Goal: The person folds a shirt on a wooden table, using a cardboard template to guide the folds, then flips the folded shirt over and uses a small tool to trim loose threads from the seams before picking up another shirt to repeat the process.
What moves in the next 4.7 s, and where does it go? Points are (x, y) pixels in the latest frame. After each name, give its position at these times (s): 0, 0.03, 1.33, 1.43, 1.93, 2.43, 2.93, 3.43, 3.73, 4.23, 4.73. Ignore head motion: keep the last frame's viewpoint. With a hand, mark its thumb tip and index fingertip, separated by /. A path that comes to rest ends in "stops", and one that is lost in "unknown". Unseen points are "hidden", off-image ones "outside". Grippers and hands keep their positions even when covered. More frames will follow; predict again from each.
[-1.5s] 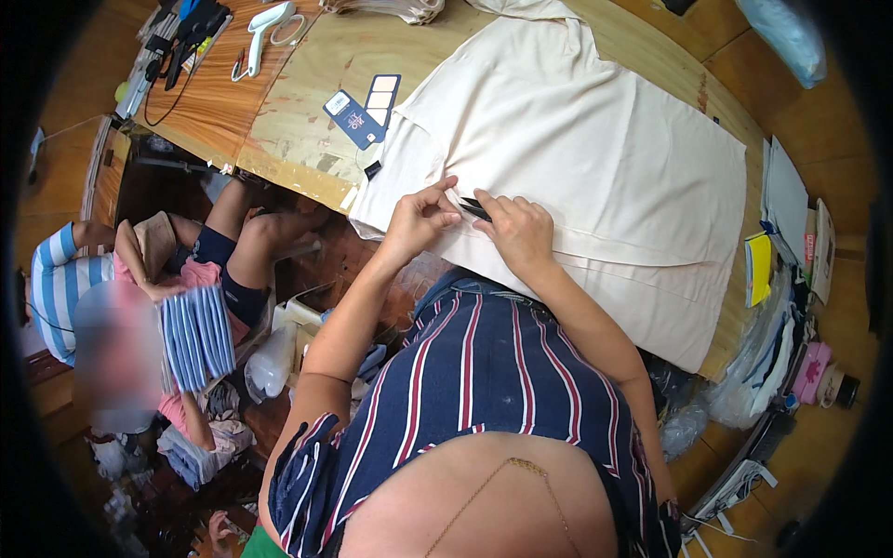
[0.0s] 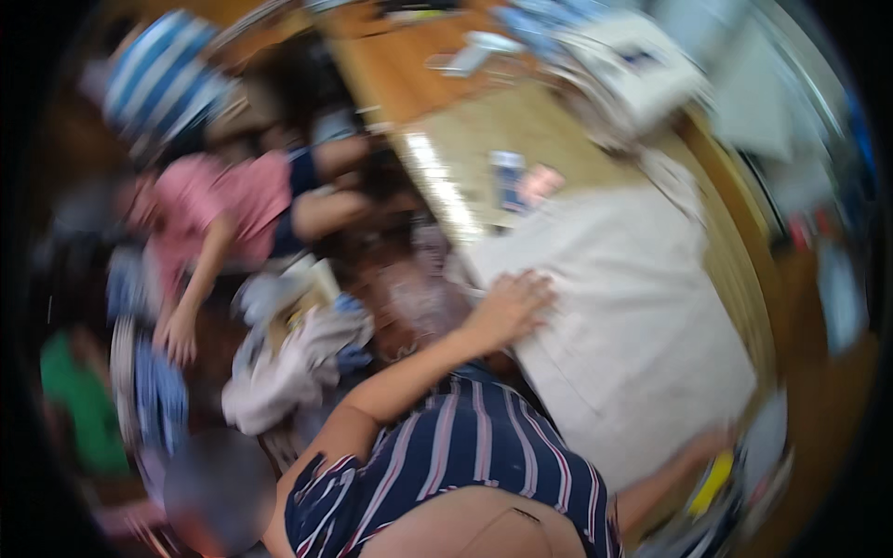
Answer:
cream shirt: (621, 314) (621, 314) (797, 335) (822, 319) (687, 332) (673, 354) (681, 346) (689, 338) (687, 333) (690, 339) (642, 357)
black thread snips: hidden hidden (653, 546) (653, 546) (651, 542) (649, 539) (638, 414) (647, 373) (662, 528) (657, 536) (657, 536)

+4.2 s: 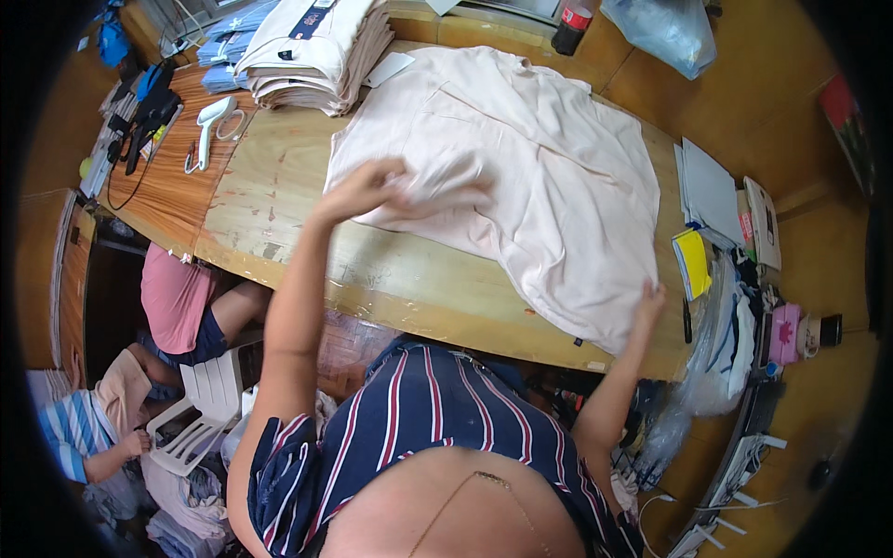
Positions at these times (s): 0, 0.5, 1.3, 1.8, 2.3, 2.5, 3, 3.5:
cream shirt: (509, 174) (495, 225) (502, 242) (505, 245) (493, 245) (488, 235) (488, 235) (465, 231)
gray cardboard folding template: (710, 193) (710, 193) (710, 193) (710, 193) (710, 193) (710, 193) (704, 191) (603, 159)
left hand: (393, 205)/(397, 190) (362, 275)/(360, 244) (351, 141)/(344, 147) (422, 91)/(411, 74) (401, 136)/(393, 116) (429, 125)/(422, 100) (420, 304)/(414, 268) (360, 162)/(344, 146)
right hand: (645, 277)/(655, 278) (655, 350)/(671, 328) (627, 297)/(636, 289) (620, 289)/(628, 284) (617, 190)/(629, 179) (678, 197)/(676, 191) (730, 209)/(736, 208) (658, 246)/(663, 236)

